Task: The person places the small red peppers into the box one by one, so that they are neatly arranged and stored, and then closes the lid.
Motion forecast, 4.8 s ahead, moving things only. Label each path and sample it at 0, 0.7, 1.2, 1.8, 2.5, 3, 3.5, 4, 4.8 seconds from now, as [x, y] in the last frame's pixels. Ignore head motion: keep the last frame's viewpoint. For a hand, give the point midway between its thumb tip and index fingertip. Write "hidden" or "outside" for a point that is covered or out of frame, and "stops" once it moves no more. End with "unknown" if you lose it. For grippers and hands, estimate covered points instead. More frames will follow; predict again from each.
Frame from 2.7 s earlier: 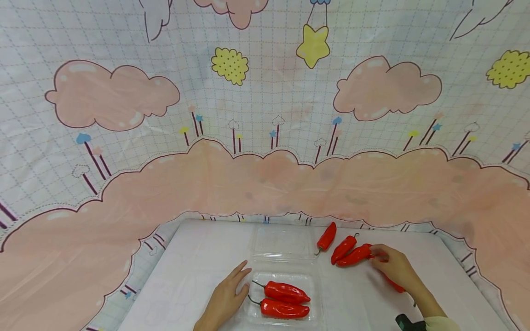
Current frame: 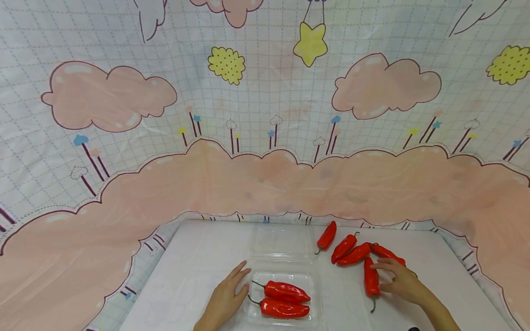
small red pepper: [371, 278] [366, 283] [366, 282] [363, 282] [365, 271] [360, 266] [351, 264] [341, 264] [327, 270]
right hand: [366, 277] [359, 283] [357, 283] [354, 283] [355, 274] [352, 267] [342, 264] [333, 264] [318, 270]

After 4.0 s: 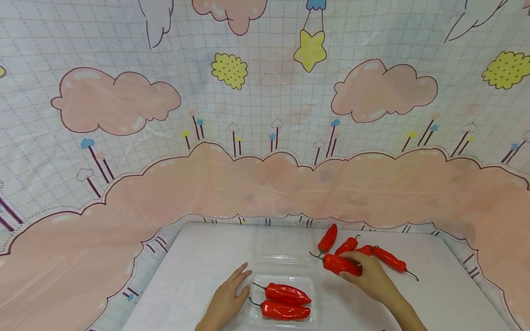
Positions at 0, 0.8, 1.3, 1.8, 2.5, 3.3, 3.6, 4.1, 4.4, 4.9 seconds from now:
small red pepper: [341, 266] [328, 271] [318, 271] [308, 271] [297, 271] [289, 271] [287, 271] [284, 271] stops
right hand: [333, 266] [319, 271] [309, 272] [300, 272] [290, 272] [283, 272] [280, 271] [277, 272] stops

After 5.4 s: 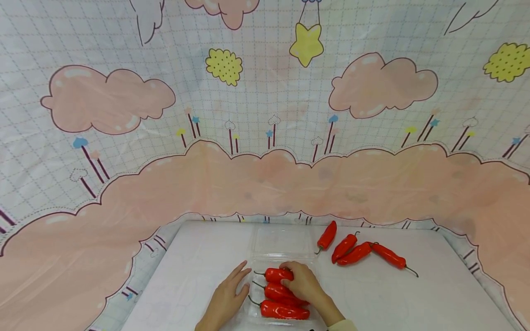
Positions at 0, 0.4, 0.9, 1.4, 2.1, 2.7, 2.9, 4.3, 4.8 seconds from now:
right hand: [275, 276] [275, 279] [273, 272] [272, 266] [276, 259] [297, 256] [303, 255] [347, 254] [357, 255]

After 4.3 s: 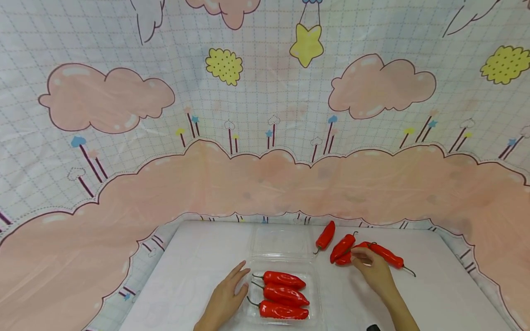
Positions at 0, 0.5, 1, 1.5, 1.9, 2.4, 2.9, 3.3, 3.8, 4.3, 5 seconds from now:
small red pepper: [350, 256] [350, 256] [350, 256] [350, 256] [353, 254] [355, 254] [359, 257] [360, 259] [361, 259] [360, 256] [357, 255]
right hand: [345, 254] [356, 255] [360, 253] [360, 249] [357, 246] [355, 246] [358, 248] [359, 249] [361, 247] [359, 243] [354, 240]

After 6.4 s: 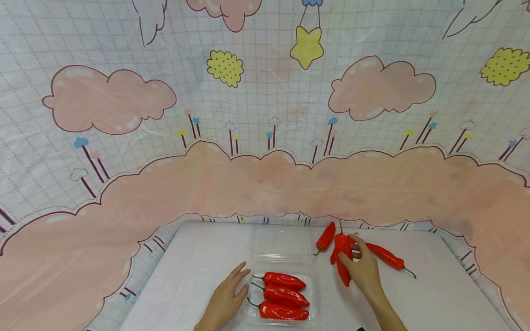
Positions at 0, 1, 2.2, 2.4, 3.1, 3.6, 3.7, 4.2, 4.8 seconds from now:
small red pepper: [343, 258] [330, 264] [311, 266] [306, 267] [295, 265] [289, 268] [288, 269] [283, 271] [281, 272]
right hand: [339, 245] [325, 249] [303, 250] [298, 252] [285, 260] [280, 266] [279, 268] [274, 271] [272, 274]

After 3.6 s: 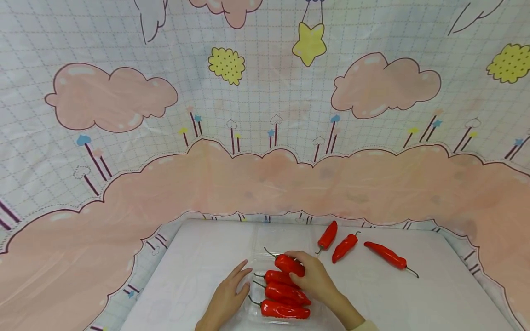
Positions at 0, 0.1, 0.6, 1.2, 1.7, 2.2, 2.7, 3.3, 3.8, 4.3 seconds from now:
small red pepper: [291, 267] [290, 268] [285, 270] [283, 271] [283, 268] [284, 267] [282, 268] stops
right hand: [282, 265] [281, 266] [276, 269] [274, 272] [276, 269] [278, 265] [276, 267] stops

